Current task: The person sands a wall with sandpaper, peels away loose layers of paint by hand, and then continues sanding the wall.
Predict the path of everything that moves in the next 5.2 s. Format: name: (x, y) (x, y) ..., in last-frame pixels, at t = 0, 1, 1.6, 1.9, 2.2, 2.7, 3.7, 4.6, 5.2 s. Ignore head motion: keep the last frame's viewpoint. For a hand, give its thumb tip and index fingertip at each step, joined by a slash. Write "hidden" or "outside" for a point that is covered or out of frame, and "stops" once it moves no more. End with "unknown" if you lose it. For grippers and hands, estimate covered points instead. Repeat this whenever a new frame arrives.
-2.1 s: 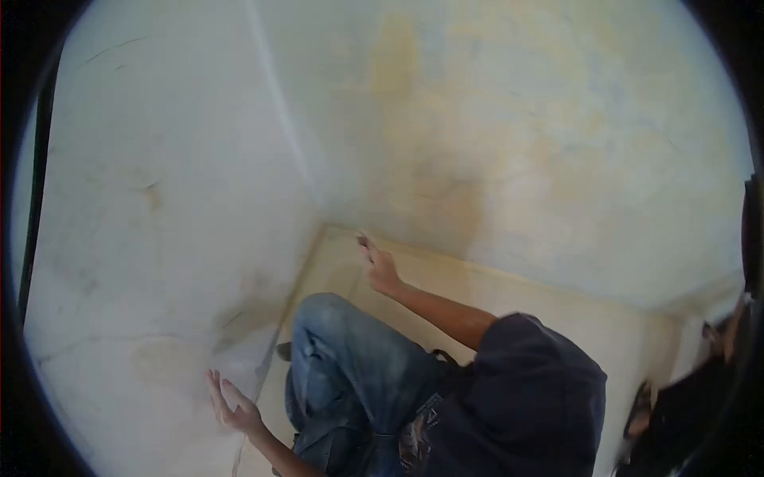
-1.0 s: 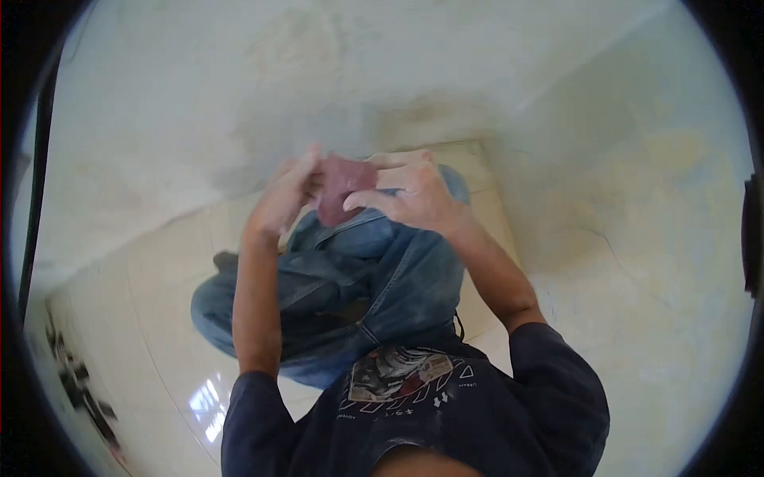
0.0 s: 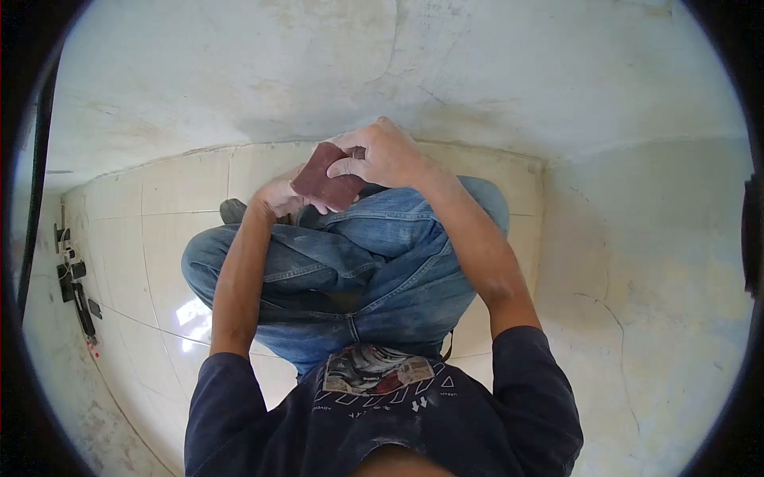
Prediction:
folded maroon sandpaper with white printed backing: (326, 178) (329, 159) (332, 162) (324, 159) (308, 144) (263, 139) (285, 147) (283, 143) (133, 43)
left hand: (312, 183)/(336, 165) (341, 173)/(343, 168) (347, 175)/(336, 149) (340, 168)/(326, 141) (322, 149)/(301, 122) (285, 131)/(250, 123) (307, 143)/(285, 141) (302, 144)/(277, 128) outside/(110, 32)
right hand: (334, 172)/(330, 154) (348, 152)/(336, 140) (334, 167)/(337, 152) (323, 168)/(323, 144) (326, 161)/(326, 127) (326, 172)/(325, 146) (377, 151)/(382, 119) (379, 164)/(382, 131) (338, 199)/(338, 167)

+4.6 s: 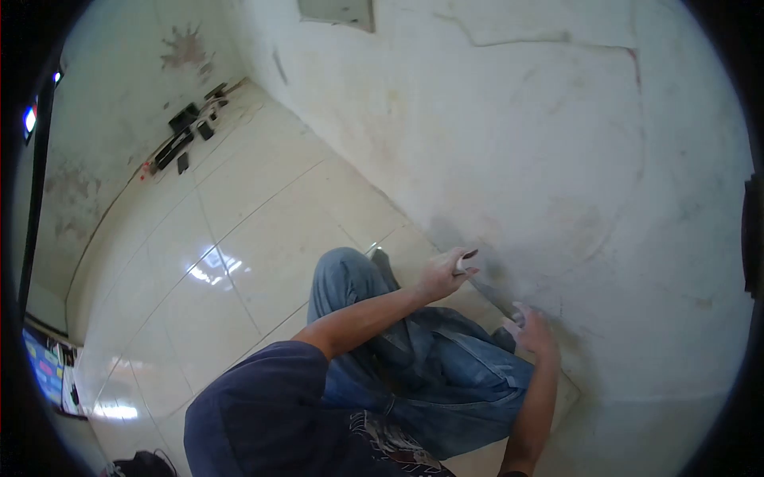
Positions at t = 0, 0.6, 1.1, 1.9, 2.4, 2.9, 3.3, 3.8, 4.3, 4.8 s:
folded maroon sandpaper with white printed backing: (464, 261) (491, 129) (485, 121) (493, 98) (542, 22) (637, 19) (667, 112) (672, 154) (695, 171) hidden
left hand: (473, 272)/(470, 249) (529, 145)/(488, 102) (511, 139)/(488, 99) (514, 118)/(497, 75) (562, 45)/outside (659, 61)/(664, 17) (679, 160)/(694, 120) (676, 196)/(696, 162) (696, 217)/(712, 176) unknown
right hand: (502, 323)/(516, 305) (463, 323)/(475, 304) (464, 327)/(478, 305) (466, 326)/(480, 306) (466, 325)/(480, 307) (465, 321)/(480, 302) (463, 328)/(476, 308) stops

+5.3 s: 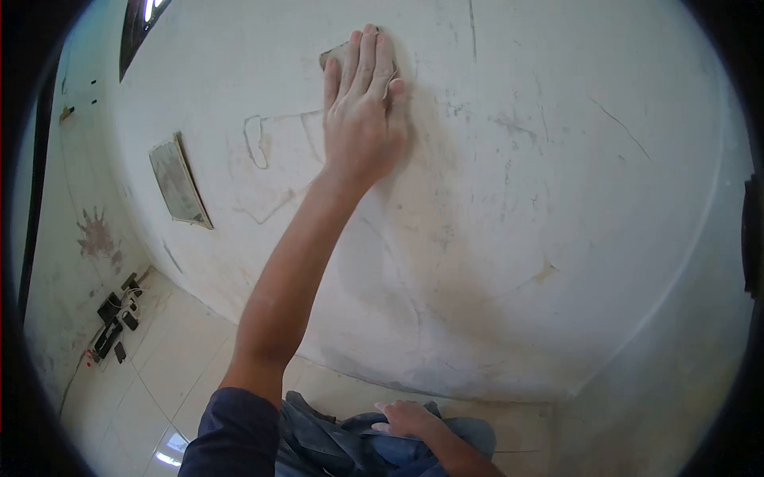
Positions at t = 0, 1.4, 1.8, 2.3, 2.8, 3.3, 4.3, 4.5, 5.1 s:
folded maroon sandpaper with white printed backing: (356, 68) (370, 143) (304, 169) (297, 186) (300, 182) (283, 151) (303, 115) (320, 166) (360, 178)
left hand: (396, 84)/(384, 37) (412, 157)/(399, 113) (327, 173)/(313, 135) (323, 189)/(303, 155) (327, 192)/(309, 155) (312, 151)/(294, 116) (338, 120)/(321, 83) (350, 173)/(338, 134) (392, 191)/(385, 149)
right hand: (374, 428)/(380, 407) (381, 422)/(389, 399) (379, 425)/(387, 401) (382, 423)/(390, 401) (381, 420)/(391, 398) (381, 420)/(391, 398) (382, 422)/(392, 401) (383, 420)/(392, 398) (380, 398)/(386, 380)

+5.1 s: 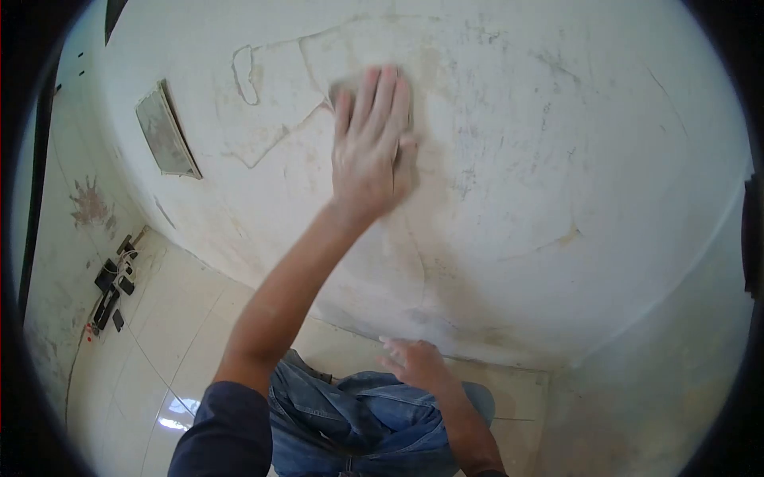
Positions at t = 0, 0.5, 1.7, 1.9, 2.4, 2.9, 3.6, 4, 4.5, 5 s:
folded maroon sandpaper with white printed backing: (368, 110) (415, 50) (517, 24) (508, 131) (588, 56) (455, 256) (427, 361) (370, 346) (350, 284) (341, 286)
left hand: (406, 127)/(400, 78) (459, 73)/(456, 19) (567, 61)/(552, 1) (532, 169)/(549, 122) (615, 104)/(626, 50) (457, 291)/(479, 262) (409, 364)/(416, 356) (372, 342)/(371, 334) (331, 311)/(320, 287) (334, 320)/(332, 299)
right hand: (379, 359)/(386, 339) (452, 285)/(445, 299) (439, 290)/(439, 300) (440, 291)/(441, 303) (434, 292)/(438, 304) (460, 294)/(458, 298) (452, 413)/(423, 351) (357, 373)/(361, 331) (369, 314)/(333, 294) (356, 319)/(337, 305)

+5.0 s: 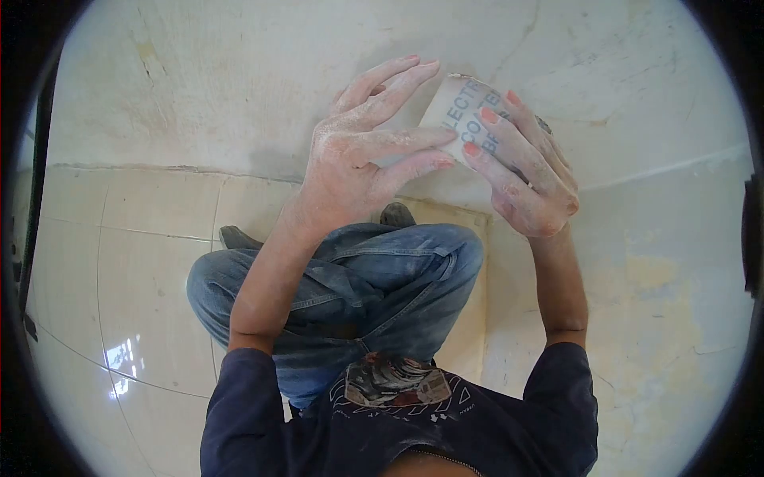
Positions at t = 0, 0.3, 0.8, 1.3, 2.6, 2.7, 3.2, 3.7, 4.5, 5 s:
folded maroon sandpaper with white printed backing: (466, 117) (461, 126) (468, 124) (465, 133) (490, 74) (490, 72) (449, 25) (476, 36) outside outside
left hand: (432, 166)/(447, 134) (429, 163)/(443, 148) (419, 145)/(419, 136) (380, 103)/(379, 98) (306, 61)/(305, 57) (301, 59)/(301, 54) (314, 60)/(296, 46) unknown
right hand: (480, 164)/(474, 146) (467, 168)/(460, 152) (473, 164)/(456, 147) (475, 168)/(462, 155) (474, 104)/(459, 71) (474, 102)/(459, 71) (430, 64)/(407, 31) (456, 67)/(435, 33) outside outside

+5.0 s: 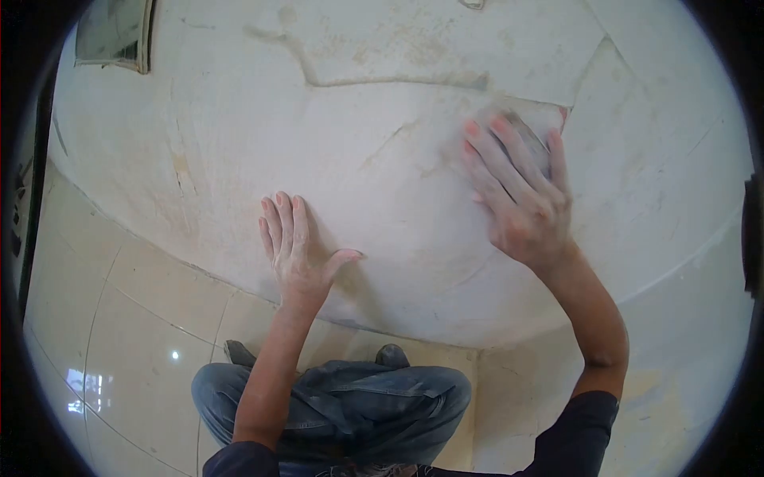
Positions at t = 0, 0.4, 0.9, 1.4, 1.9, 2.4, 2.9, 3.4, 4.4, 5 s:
folded maroon sandpaper with white printed backing: (507, 149) (522, 130) (466, 48) (359, 36) (440, 69) (420, 77) (387, 62) (325, 43) (488, 82) (532, 82)
right hand: (478, 191)/(462, 145) (501, 180)/(484, 134) (444, 115)/(414, 58) (356, 112)/(319, 61) (420, 132)/(381, 76) (405, 143)/(364, 85) (372, 126)/(328, 77) (324, 106)/(272, 66) (457, 134)/(431, 79) (502, 129)/(477, 72)

